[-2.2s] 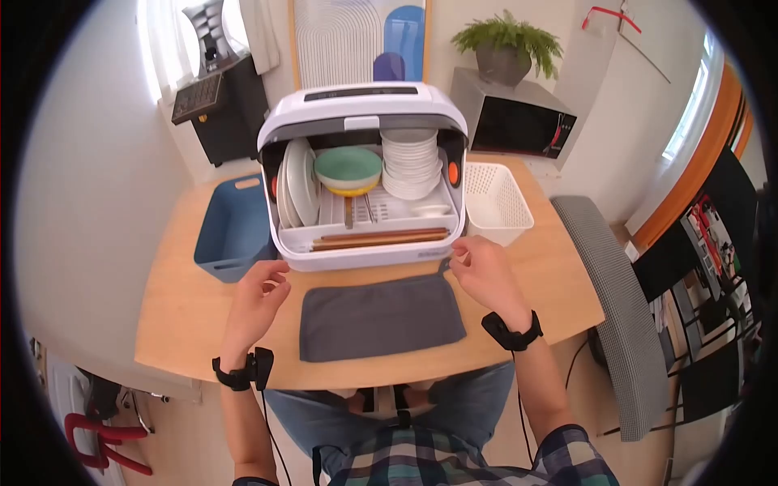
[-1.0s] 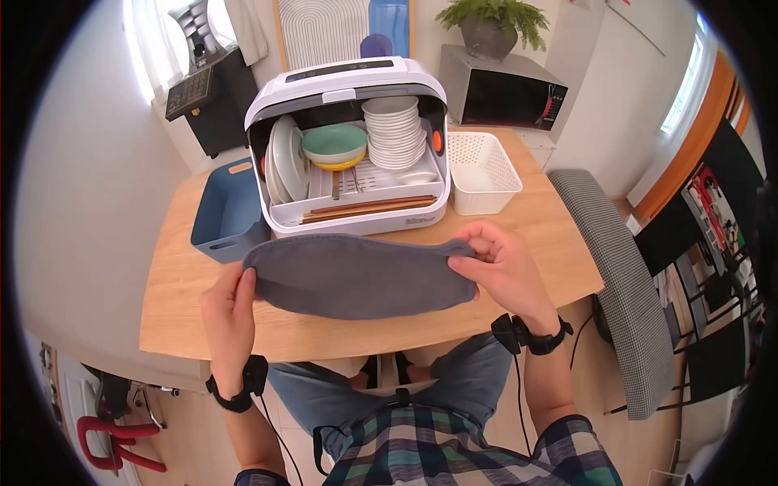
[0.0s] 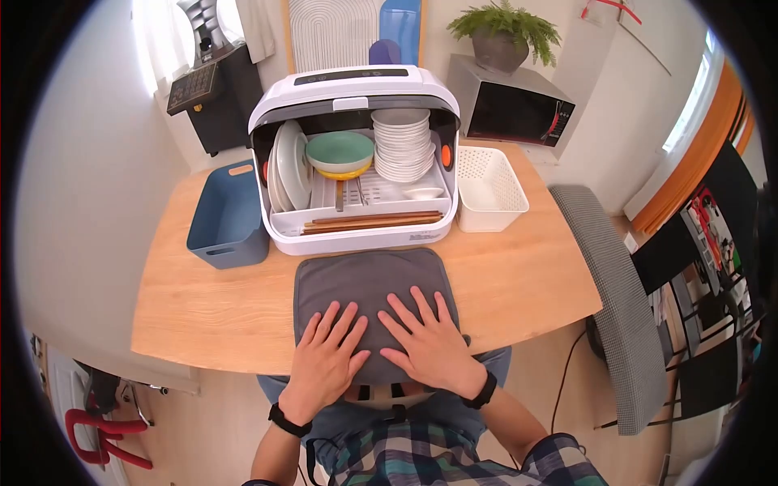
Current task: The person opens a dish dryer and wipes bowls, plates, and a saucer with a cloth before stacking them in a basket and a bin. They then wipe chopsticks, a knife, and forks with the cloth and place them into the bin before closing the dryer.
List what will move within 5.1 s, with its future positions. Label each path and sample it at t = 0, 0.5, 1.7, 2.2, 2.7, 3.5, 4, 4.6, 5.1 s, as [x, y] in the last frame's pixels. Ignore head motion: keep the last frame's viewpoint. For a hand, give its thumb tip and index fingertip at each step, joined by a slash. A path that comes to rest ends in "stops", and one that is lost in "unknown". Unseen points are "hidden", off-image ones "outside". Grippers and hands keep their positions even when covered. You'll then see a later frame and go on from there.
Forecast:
gray cloth: [372, 310] [373, 304] [375, 314] [375, 314] [379, 321] [282, 322] [288, 321] [250, 342] [255, 345]
white perforated basket: [490, 188] [490, 188] [490, 188] [490, 188] [490, 188] [490, 188] [507, 208] [517, 214] [517, 214]
left hand: [363, 353]/[362, 319] [361, 356]/[355, 322] [332, 344]/[327, 313] [279, 346]/[266, 321] [304, 340]/[302, 319] [245, 363]/[247, 348] [254, 360]/[258, 343] [260, 350]/[255, 335] [248, 324]/[238, 311]
right hand: [386, 352]/[385, 313] [393, 350]/[392, 312] [401, 338]/[387, 321] [455, 331]/[455, 312] [447, 331]/[440, 310] [497, 237]/[491, 208] [517, 241]/[519, 236] [454, 203]/[448, 218] [411, 114]/[414, 136]

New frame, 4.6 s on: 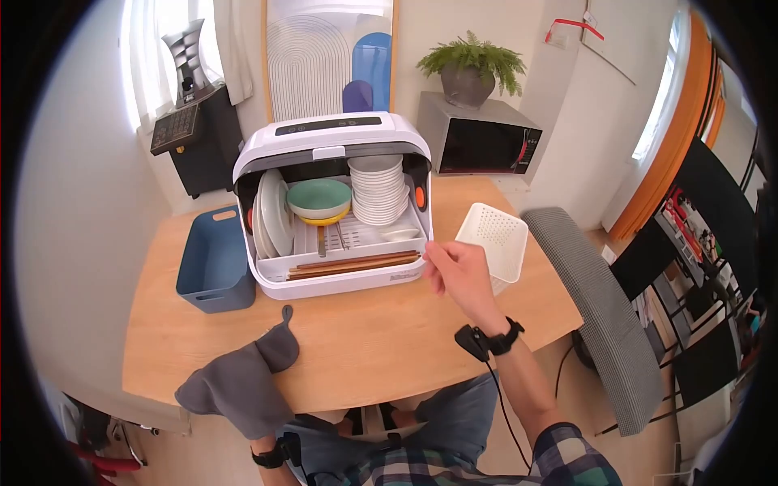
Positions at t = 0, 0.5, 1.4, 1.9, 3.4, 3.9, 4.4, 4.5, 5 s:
gray cloth: [243, 383] [248, 386] [244, 385] [296, 400] [339, 384] [339, 377] [342, 382] [339, 384] [341, 378]
small white square bowl: [374, 163] [370, 165] [381, 171] [390, 292] [365, 361] [361, 352] [369, 352] [367, 355] [368, 348]
left hand: [253, 390]/[247, 376] [240, 366]/[229, 353] [251, 371]/[232, 358] [333, 375]/[321, 349] [354, 368]/[356, 347] [353, 361]/[350, 341] [361, 360]/[353, 338] [359, 364]/[351, 344] [358, 354]/[350, 336]
right hand: [429, 244]/[425, 258] [385, 160]/[389, 181] [403, 177]/[406, 189] [414, 307]/[397, 295] [376, 363]/[369, 348] [374, 353]/[368, 337] [384, 353]/[380, 345] [378, 354]/[375, 344] [384, 349]/[379, 343]

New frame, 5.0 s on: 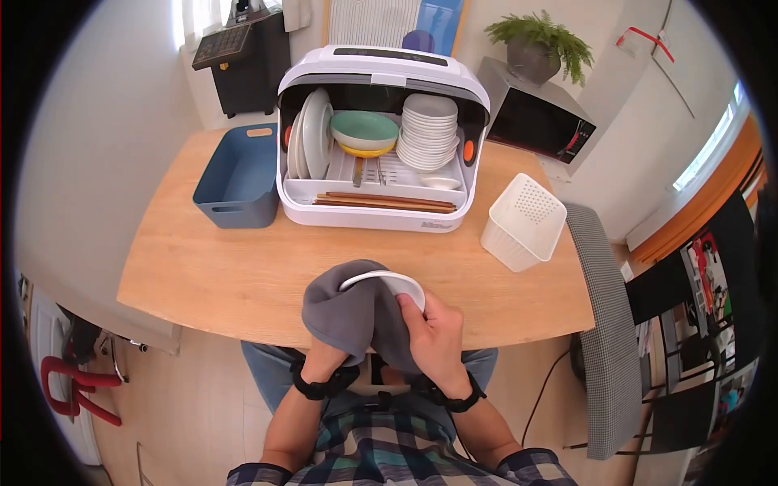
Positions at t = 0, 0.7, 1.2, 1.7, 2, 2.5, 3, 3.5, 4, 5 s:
gray cloth: [353, 316] [352, 321] [355, 314] [345, 305] [346, 308] [325, 347] [318, 351] [320, 344] [315, 344] [319, 325]
small white square bowl: [389, 289] [388, 303] [393, 281] [393, 292] [386, 281] [379, 273] [323, 255] [307, 250] stops
small white square bowl: [430, 106] [430, 106] [430, 106] [430, 106] [430, 106] [430, 106] [430, 106] [430, 106] [429, 109] [390, 296]
left hand: [375, 295]/[370, 273] [369, 311]/[374, 284] [376, 302]/[372, 277] [376, 295]/[371, 272] [361, 285]/[359, 270] [339, 353]/[338, 318] [329, 358]/[334, 337] [334, 354]/[339, 340] [336, 349]/[342, 343] [344, 317]/[336, 283]
right hand: [404, 295]/[399, 288] [398, 303]/[397, 285] [412, 292]/[410, 278] [403, 295]/[402, 285] [400, 301]/[399, 290] [404, 282]/[398, 269] [337, 262]/[341, 256] [340, 227]/[348, 238] [442, 108]/[440, 130] [420, 294]/[404, 279]

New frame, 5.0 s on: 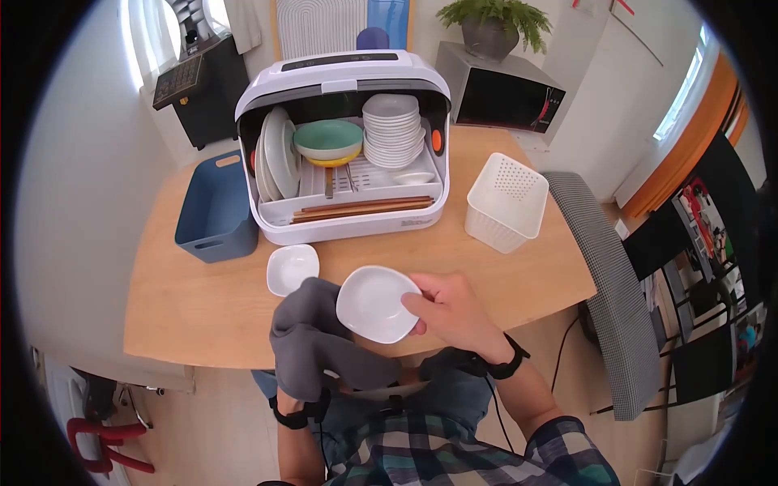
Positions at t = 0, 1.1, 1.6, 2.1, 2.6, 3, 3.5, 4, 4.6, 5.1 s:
gray cloth: [316, 343] [356, 337] [354, 332] [352, 330] [359, 341] [358, 341] [354, 328] [367, 344] [348, 332] [319, 369]
small white square bowl: [378, 304] [393, 333] [396, 324] [388, 316] [390, 325] [393, 327] [402, 327] [400, 343] [386, 326] [295, 280]
left hand: [339, 331]/[325, 298] [367, 334]/[364, 311] [368, 330]/[365, 301] [367, 329]/[363, 301] [374, 331]/[369, 305] [372, 330]/[368, 305] [365, 319]/[352, 296] [379, 341]/[380, 312] [346, 321]/[351, 310] [304, 352]/[314, 359]
right hand: [407, 297]/[390, 285] [400, 332]/[400, 327] [402, 322]/[398, 320] [397, 323]/[388, 306] [402, 324]/[389, 308] [404, 326]/[392, 317] [418, 329]/[408, 325] [408, 337]/[403, 326] [402, 319]/[397, 306] [316, 267]/[304, 255]

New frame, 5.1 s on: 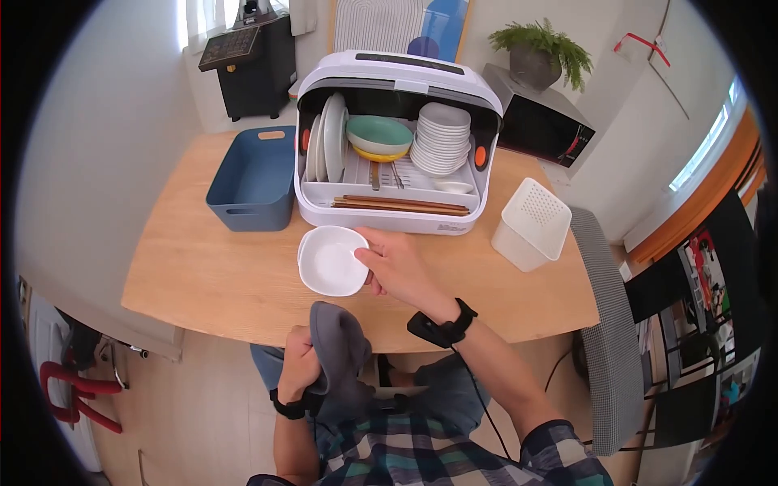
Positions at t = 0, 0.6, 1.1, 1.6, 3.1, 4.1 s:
gray cloth: [340, 352] [339, 352] [342, 354] [342, 352] [407, 339] [394, 330]
small white square bowl: [445, 115] [445, 115] [445, 115] [443, 115] [455, 243] [471, 222]
left hand: [329, 334]/[336, 342] [333, 335]/[339, 340] [334, 335]/[342, 339] [335, 334]/[341, 338] [341, 312]/[376, 308] [429, 339]/[423, 306]
right hand: [360, 250]/[347, 238] [342, 243]/[340, 233] [460, 117]/[454, 141] [462, 118]/[462, 127] [483, 261]/[464, 251] [497, 237]/[479, 230]

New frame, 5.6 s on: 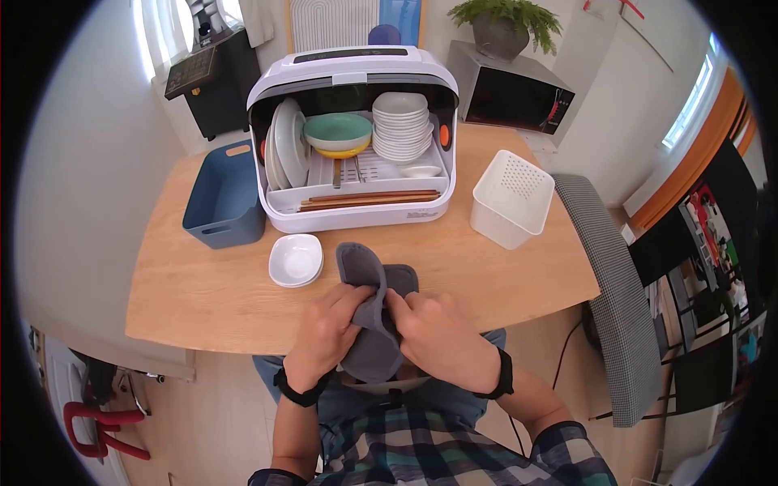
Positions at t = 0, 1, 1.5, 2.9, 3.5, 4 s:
gray cloth: [371, 313] [365, 321] [365, 323] [319, 355] [300, 358] [307, 359]
small white square bowl: hidden [390, 300] [391, 306] [339, 262] [290, 257] [289, 256]
left hand: [364, 310]/[370, 293] [362, 314]/[362, 298] [357, 299]/[358, 297] [297, 326]/[299, 317] [282, 334]/[299, 351] [290, 331]/[309, 348]
right hand: [400, 314]/[392, 292] [413, 303]/[402, 282] [414, 304]/[410, 286] [366, 266]/[359, 250] [311, 257]/[313, 239] [399, 108]/[398, 136]

